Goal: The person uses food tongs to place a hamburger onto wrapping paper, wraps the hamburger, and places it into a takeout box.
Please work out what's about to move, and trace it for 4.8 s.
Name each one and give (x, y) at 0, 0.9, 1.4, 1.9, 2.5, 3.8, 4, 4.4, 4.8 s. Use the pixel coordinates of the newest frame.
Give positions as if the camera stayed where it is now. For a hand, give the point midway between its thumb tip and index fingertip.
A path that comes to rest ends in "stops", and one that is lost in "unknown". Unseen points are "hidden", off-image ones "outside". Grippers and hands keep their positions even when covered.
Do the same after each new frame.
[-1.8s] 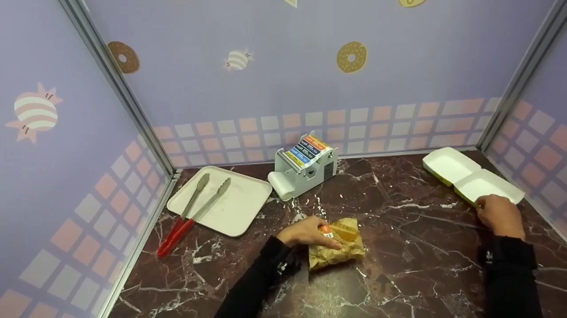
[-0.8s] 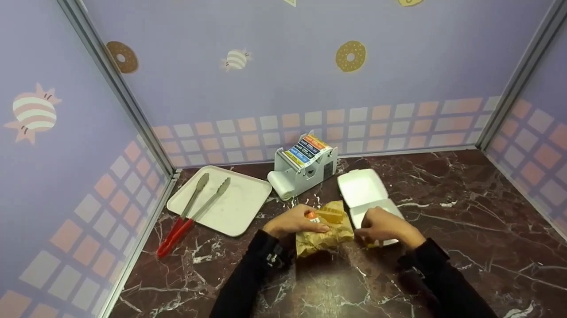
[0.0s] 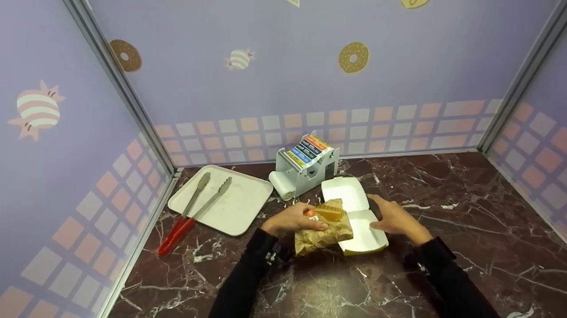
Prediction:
hamburger wrapped in brown paper: (324, 228) (333, 226) (341, 223) (346, 220) (345, 227) (345, 234) (344, 235) (345, 235) (349, 236)
yellow and white clamshell takeout box: (356, 216) (343, 221) (343, 224) (343, 224) (343, 224) (339, 218) stops
left hand: (321, 222) (328, 216) (335, 209) (338, 208) (337, 225) (328, 229) (330, 231) (339, 232) (331, 232)
right hand: (366, 207) (353, 199) (343, 215) (347, 216) (349, 223) (344, 232) (343, 232) (343, 234) (346, 229)

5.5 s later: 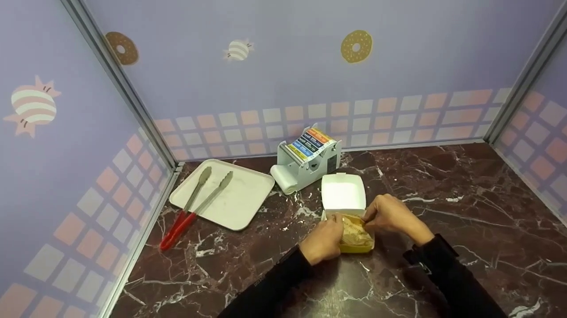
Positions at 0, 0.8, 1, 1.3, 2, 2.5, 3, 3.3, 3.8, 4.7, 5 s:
yellow and white clamshell takeout box: (346, 214) (346, 214) (346, 214) (345, 213) (344, 213) (345, 210) (349, 225) stops
left hand: (333, 228) (335, 221) (331, 221) (331, 220) (329, 216) (325, 204) (329, 209) (332, 218) (328, 221) stops
right hand: (362, 222) (362, 223) (361, 221) (360, 215) (359, 215) (361, 202) (359, 206) (359, 208) (358, 210) (356, 219) (357, 225)

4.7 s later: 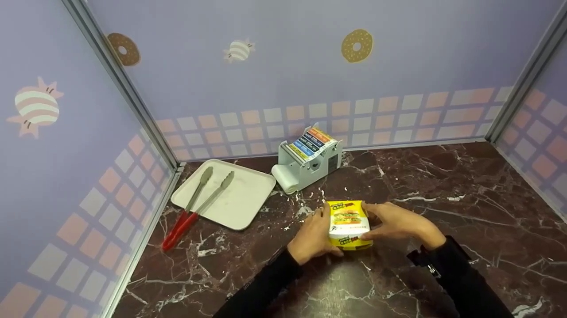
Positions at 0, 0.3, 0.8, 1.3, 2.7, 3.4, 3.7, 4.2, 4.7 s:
yellow and white clamshell takeout box: (349, 225) (349, 224) (348, 225) (347, 226) (346, 222) (344, 218) (338, 214) stops
left hand: (331, 223) (332, 223) (337, 217) (336, 218) (327, 216) (330, 212) (327, 209) stops
right hand: (357, 218) (358, 225) (357, 217) (356, 225) (355, 218) (352, 211) (347, 209) (344, 196) (336, 200)

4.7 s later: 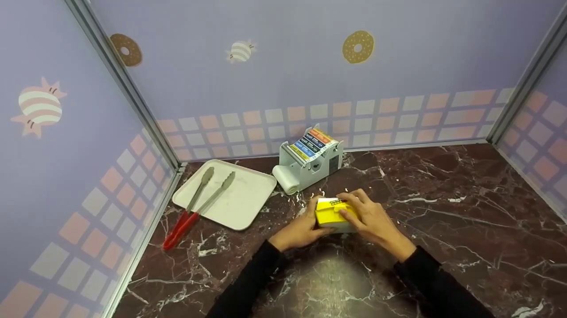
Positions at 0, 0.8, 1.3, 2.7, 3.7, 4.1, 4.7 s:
left hand: (326, 209) (328, 204) (329, 204) (328, 199) stops

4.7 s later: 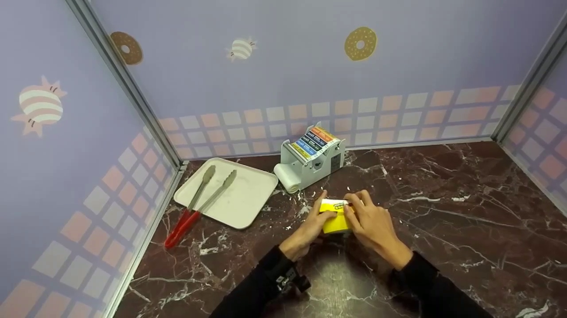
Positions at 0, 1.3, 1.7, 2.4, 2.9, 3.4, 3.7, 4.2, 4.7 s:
left hand: (328, 198) (331, 202) (331, 202) (334, 209) (332, 202) (332, 200) (331, 199) (332, 199) (334, 206)

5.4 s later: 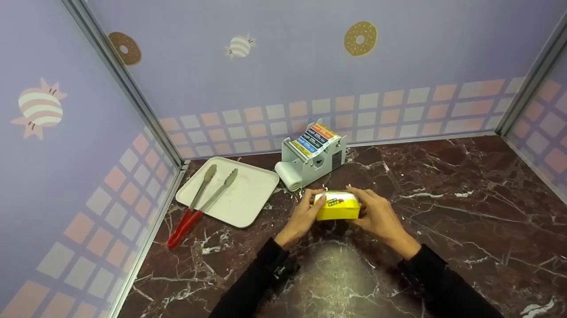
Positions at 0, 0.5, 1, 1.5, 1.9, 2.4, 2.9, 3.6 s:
left hand: (322, 191) (317, 193) (328, 206) (329, 208) stops

